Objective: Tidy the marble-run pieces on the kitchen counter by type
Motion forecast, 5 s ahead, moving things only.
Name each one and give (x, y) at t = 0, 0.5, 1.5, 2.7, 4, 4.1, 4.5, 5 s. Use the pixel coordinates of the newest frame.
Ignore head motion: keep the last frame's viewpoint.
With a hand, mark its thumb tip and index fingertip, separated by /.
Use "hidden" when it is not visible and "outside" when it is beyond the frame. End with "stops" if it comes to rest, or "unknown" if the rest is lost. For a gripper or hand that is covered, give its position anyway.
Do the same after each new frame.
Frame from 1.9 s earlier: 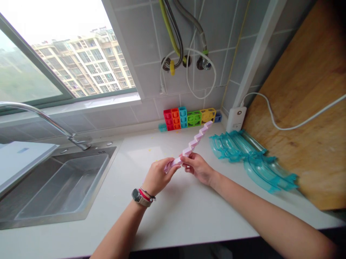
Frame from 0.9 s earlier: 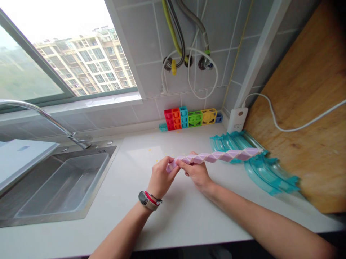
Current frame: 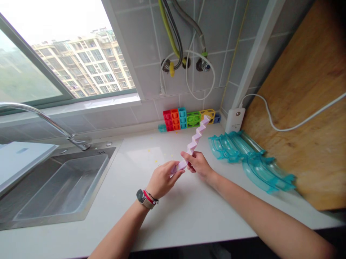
lilac and white zigzag twist strip: (193, 144) (194, 145) (215, 153) (215, 145) (192, 143) (190, 144) (195, 145) (224, 158)
left hand: (183, 171)/(181, 168) (180, 167)/(180, 166) (178, 164)/(177, 161) (182, 169)/(179, 167) (181, 169)/(178, 159) (181, 169)/(177, 159) (181, 169)/(179, 168) (181, 168)/(177, 167)
right hand: (181, 153)/(188, 162) (182, 157)/(184, 162) (177, 165)/(177, 158) (180, 159)/(184, 161) (179, 159)/(181, 161) (179, 160)/(179, 163) (182, 158)/(185, 163) (178, 163)/(184, 161)

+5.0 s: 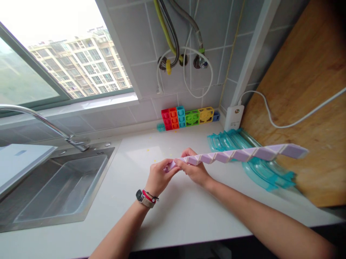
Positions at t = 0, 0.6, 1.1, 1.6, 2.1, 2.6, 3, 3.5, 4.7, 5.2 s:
lilac and white zigzag twist strip: (223, 156) (207, 138) (196, 143) (202, 143) (225, 157) (217, 151) (222, 152) (221, 139) (230, 161) (222, 175)
left hand: (179, 167)/(175, 167) (182, 172)/(180, 167) (176, 165)/(175, 163) (178, 166)/(179, 166) (174, 164)/(172, 160) (173, 162)/(172, 160) (175, 166)/(172, 168) (179, 171)/(177, 169) (175, 168)/(174, 163) (169, 163)/(170, 157)
right hand: (176, 162)/(183, 160) (179, 156)/(185, 164) (178, 157)/(178, 159) (180, 159)/(181, 157) (174, 163)/(180, 159) (183, 152)/(184, 150) (179, 158)/(179, 156) (178, 157)/(185, 159) (178, 159)/(180, 157) (180, 160)/(177, 153)

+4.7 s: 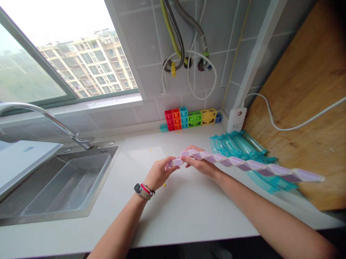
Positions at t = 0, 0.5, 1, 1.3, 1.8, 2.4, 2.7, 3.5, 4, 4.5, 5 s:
lilac and white zigzag twist strip: (232, 162) (225, 175) (219, 156) (215, 153) (213, 145) (217, 154) (224, 157) (231, 146) (227, 134) (208, 130) (171, 151)
left hand: (178, 168)/(177, 162) (172, 162)/(173, 157) (167, 162)/(173, 158) (170, 164)/(174, 159) (176, 168)/(175, 163) (179, 164)/(177, 160) (179, 163)/(177, 155) (178, 169)/(173, 174) (179, 173)/(175, 175) (182, 177)/(180, 167) (154, 147)/(164, 148)
right hand: (181, 158)/(183, 157) (184, 160)/(180, 153) (182, 158)/(178, 157) (181, 161)/(177, 154) (179, 162)/(183, 159) (181, 159)/(184, 160) (182, 156)/(186, 157) (179, 163)/(179, 159) (178, 162)/(182, 162) (181, 161)/(185, 162) (173, 173)/(177, 165)

